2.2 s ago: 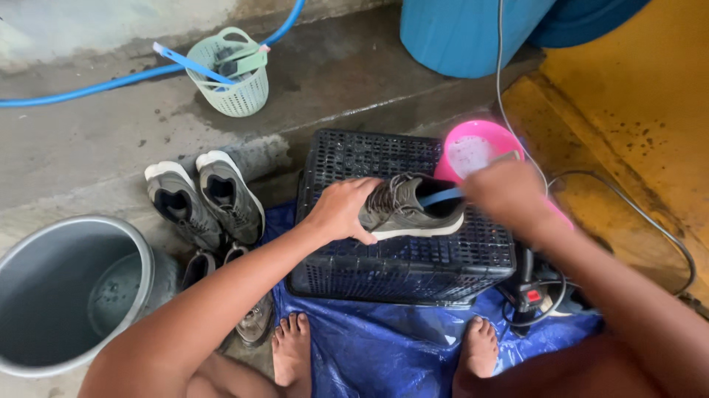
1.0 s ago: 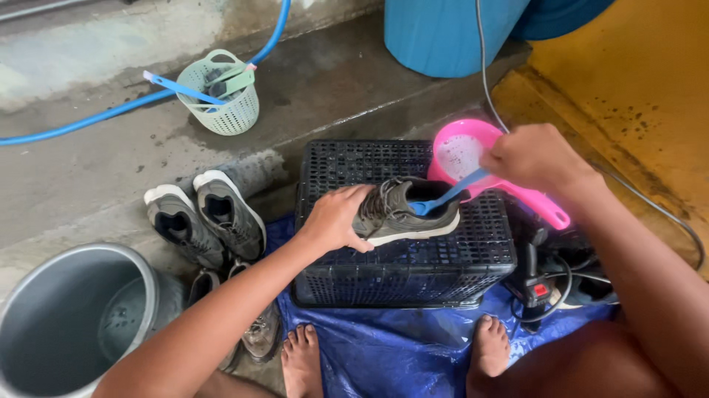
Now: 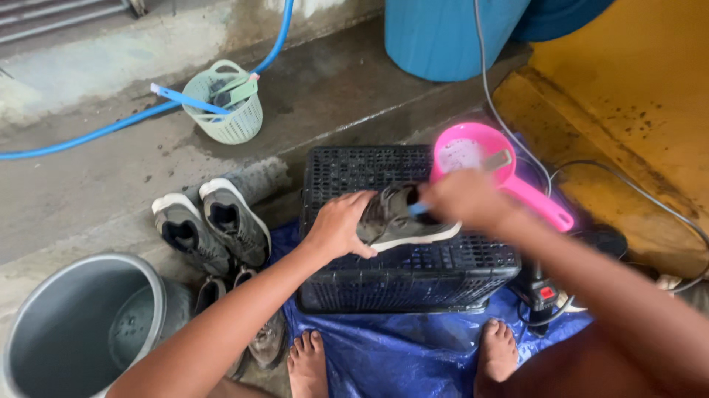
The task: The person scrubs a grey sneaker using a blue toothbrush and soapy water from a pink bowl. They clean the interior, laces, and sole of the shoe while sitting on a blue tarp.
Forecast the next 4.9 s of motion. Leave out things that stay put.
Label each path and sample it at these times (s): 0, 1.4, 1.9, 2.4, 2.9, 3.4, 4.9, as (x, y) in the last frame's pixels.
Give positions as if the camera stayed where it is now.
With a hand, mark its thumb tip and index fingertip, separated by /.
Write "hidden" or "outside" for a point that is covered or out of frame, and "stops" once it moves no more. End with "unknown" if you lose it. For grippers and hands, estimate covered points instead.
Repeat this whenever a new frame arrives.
grey sneaker with white sole: (397, 218) (400, 216) (398, 217) (357, 201) (396, 212) (402, 210) (398, 199)
blue scrubbing toothbrush: (421, 208) (427, 199) (436, 199) (408, 180) (493, 128) (496, 161) (405, 179)
left hand: (372, 256)/(376, 193) (374, 256)/(374, 194) (373, 253)/(367, 196) (371, 238)/(319, 215) (404, 230)/(367, 161) (405, 222)/(396, 196) (449, 251)/(405, 200)
right hand: (427, 206)/(441, 205) (444, 188)/(457, 197) (461, 181)/(473, 188) (433, 189)/(445, 186) (520, 139)/(515, 133) (518, 167)/(521, 173) (427, 191)/(425, 195)

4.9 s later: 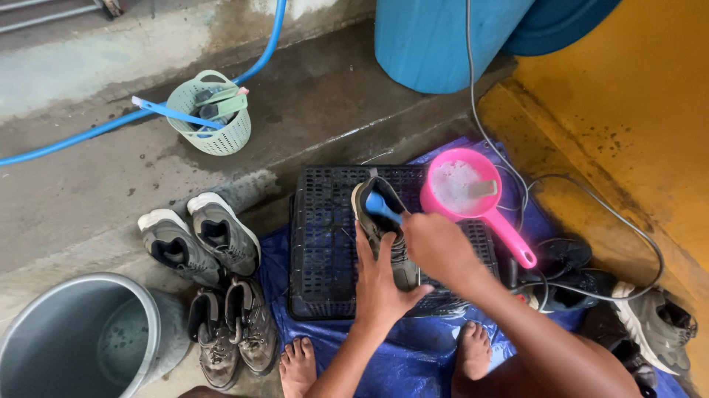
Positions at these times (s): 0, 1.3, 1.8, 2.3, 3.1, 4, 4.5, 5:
grey sneaker with white sole: (388, 234) (375, 240) (371, 243) (371, 258) stops
blue scrubbing toothbrush: (394, 217) (395, 231) (398, 218) (384, 224) (372, 218) (370, 216) (369, 227) (369, 223)
left hand: (434, 286)/(394, 236) (387, 263)/(367, 199) (383, 255)/(358, 198) (373, 288)/(352, 210) (383, 272)/(348, 218) (388, 277)/(346, 217) (387, 274)/(346, 217) (384, 272)/(347, 217)
right hand: (415, 230)/(413, 232) (409, 252)/(410, 260) (413, 237)/(408, 232) (400, 240)/(403, 241) (385, 244)/(387, 245) (387, 235)/(386, 235) (388, 229)/(389, 236) (385, 245)/(385, 252)

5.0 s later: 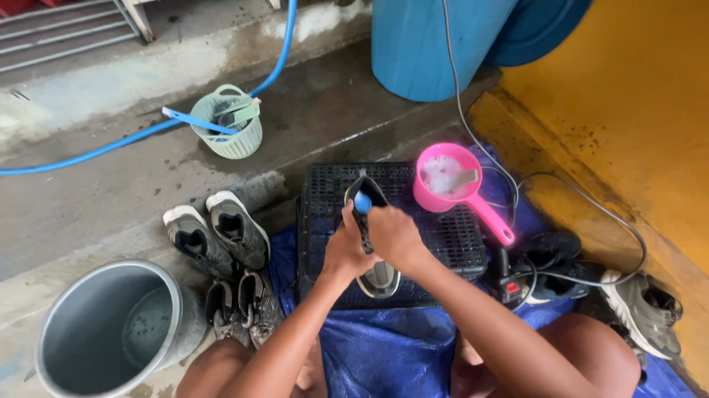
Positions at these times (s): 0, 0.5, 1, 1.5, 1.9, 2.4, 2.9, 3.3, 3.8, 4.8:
blue scrubbing toothbrush: (367, 208) (373, 199) (373, 216) (459, 189) (425, 186) (369, 205) (372, 199) (372, 203) stops
left hand: (381, 250)/(347, 203) (382, 255)/(349, 202) (384, 252)/(351, 201) (380, 255)/(378, 232) (382, 254)/(377, 229) (387, 271)/(378, 222) (372, 250)/(372, 220) stops
right hand: (381, 227)/(381, 234) (388, 208)/(388, 212) (389, 222)/(389, 226) (468, 195)/(473, 192) (437, 201)/(434, 198) (383, 221)/(382, 208) (386, 212)/(388, 209) (383, 216)/(384, 217) (385, 209)/(388, 205) (388, 219)/(384, 214)

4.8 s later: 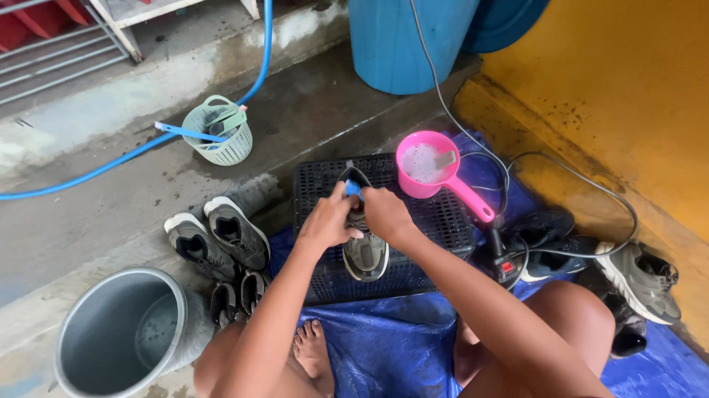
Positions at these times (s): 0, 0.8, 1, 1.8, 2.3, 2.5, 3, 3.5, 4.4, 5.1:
grey sneaker with white sole: (361, 224) (363, 225) (361, 225) (359, 224) (359, 226) (360, 225) (362, 223) (360, 206) (336, 190) (347, 203)
blue scrubbing toothbrush: (360, 193) (366, 194) (361, 201) (357, 191) (361, 195) (356, 198) (352, 187) (426, 147) (395, 192) (381, 223)
left hand: (360, 238)/(354, 210) (370, 223)/(353, 206) (368, 230)/(351, 205) (366, 227)/(350, 204) (366, 228)/(349, 206) (368, 230)/(345, 193) (384, 240)/(329, 191) (356, 244)/(336, 179) (328, 222)/(332, 173) (335, 236)/(349, 181)
right hand: (372, 207)/(368, 203) (377, 195)/(382, 195) (372, 209)/(376, 206) (371, 205)/(372, 205) (367, 199)/(374, 196) (368, 207)/(371, 205) (368, 191)/(367, 194) (449, 147)/(446, 142) (412, 196)/(413, 194) (391, 232)/(393, 238)

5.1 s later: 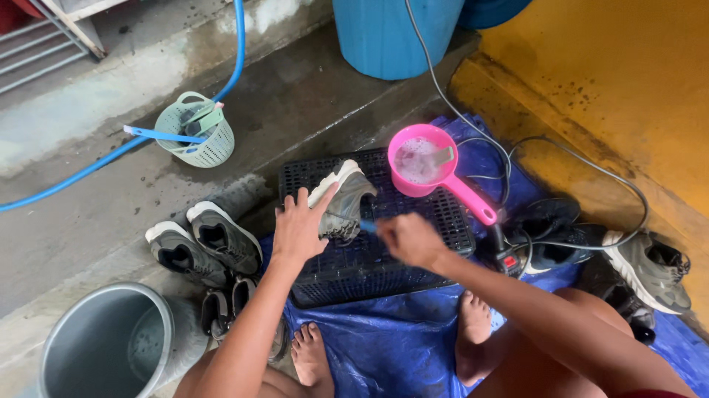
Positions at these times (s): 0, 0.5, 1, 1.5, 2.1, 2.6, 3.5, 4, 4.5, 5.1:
blue scrubbing toothbrush: (372, 227) (372, 227) (378, 228) (383, 230) (375, 224) (367, 227) (379, 210) (365, 221) (368, 213) (382, 214)
left hand: (323, 243)/(334, 183) (322, 248)/(338, 188) (317, 250)/(342, 195) (315, 252)/(339, 194) (318, 248)/(341, 194) (319, 256)/(340, 196) (347, 246)/(324, 191) (342, 250)/(322, 191) (341, 251)/(322, 193) (338, 253)/(323, 195)
right hand: (383, 237)/(385, 243) (379, 241)/(378, 246) (358, 237)/(354, 237) (407, 226)/(409, 238) (383, 222)/(387, 223) (365, 222)/(368, 230) (391, 217)/(391, 215) (375, 232)/(367, 217) (382, 231)/(374, 215) (403, 231)/(388, 214)

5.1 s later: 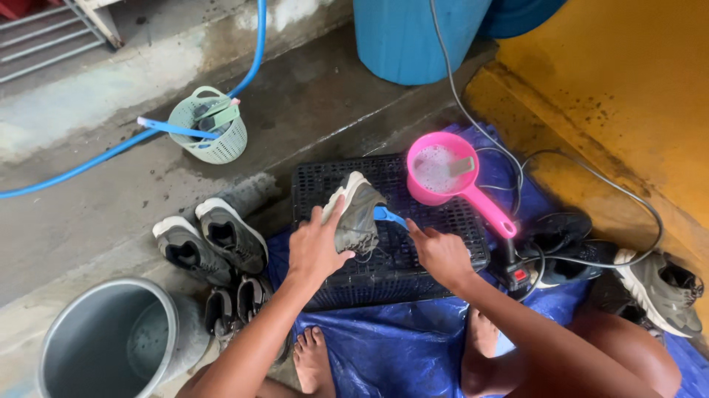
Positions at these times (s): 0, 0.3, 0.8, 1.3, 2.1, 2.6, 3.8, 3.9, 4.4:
grey sneaker with white sole: (350, 219) (353, 218) (346, 220) (347, 195) (362, 175) (357, 178) (356, 184) (355, 185) (366, 195)
blue scrubbing toothbrush: (398, 220) (395, 215) (402, 222) (391, 217) (441, 178) (447, 179) (371, 226) (385, 211) (374, 239)
left hand: (352, 258)/(341, 198) (353, 256)/(342, 198) (332, 267)/(313, 216) (350, 146)/(321, 129) (390, 221)/(361, 160) (369, 228)/(360, 164) (353, 254)/(360, 171) (351, 255)/(359, 171) (344, 263)/(372, 181)
right hand: (419, 239)/(405, 221) (410, 229)/(402, 214) (415, 235)/(410, 225) (393, 223)/(388, 215) (467, 184)/(464, 177) (461, 190)/(458, 183) (382, 237)/(382, 250) (398, 222)/(401, 226) (381, 240)/(375, 242)

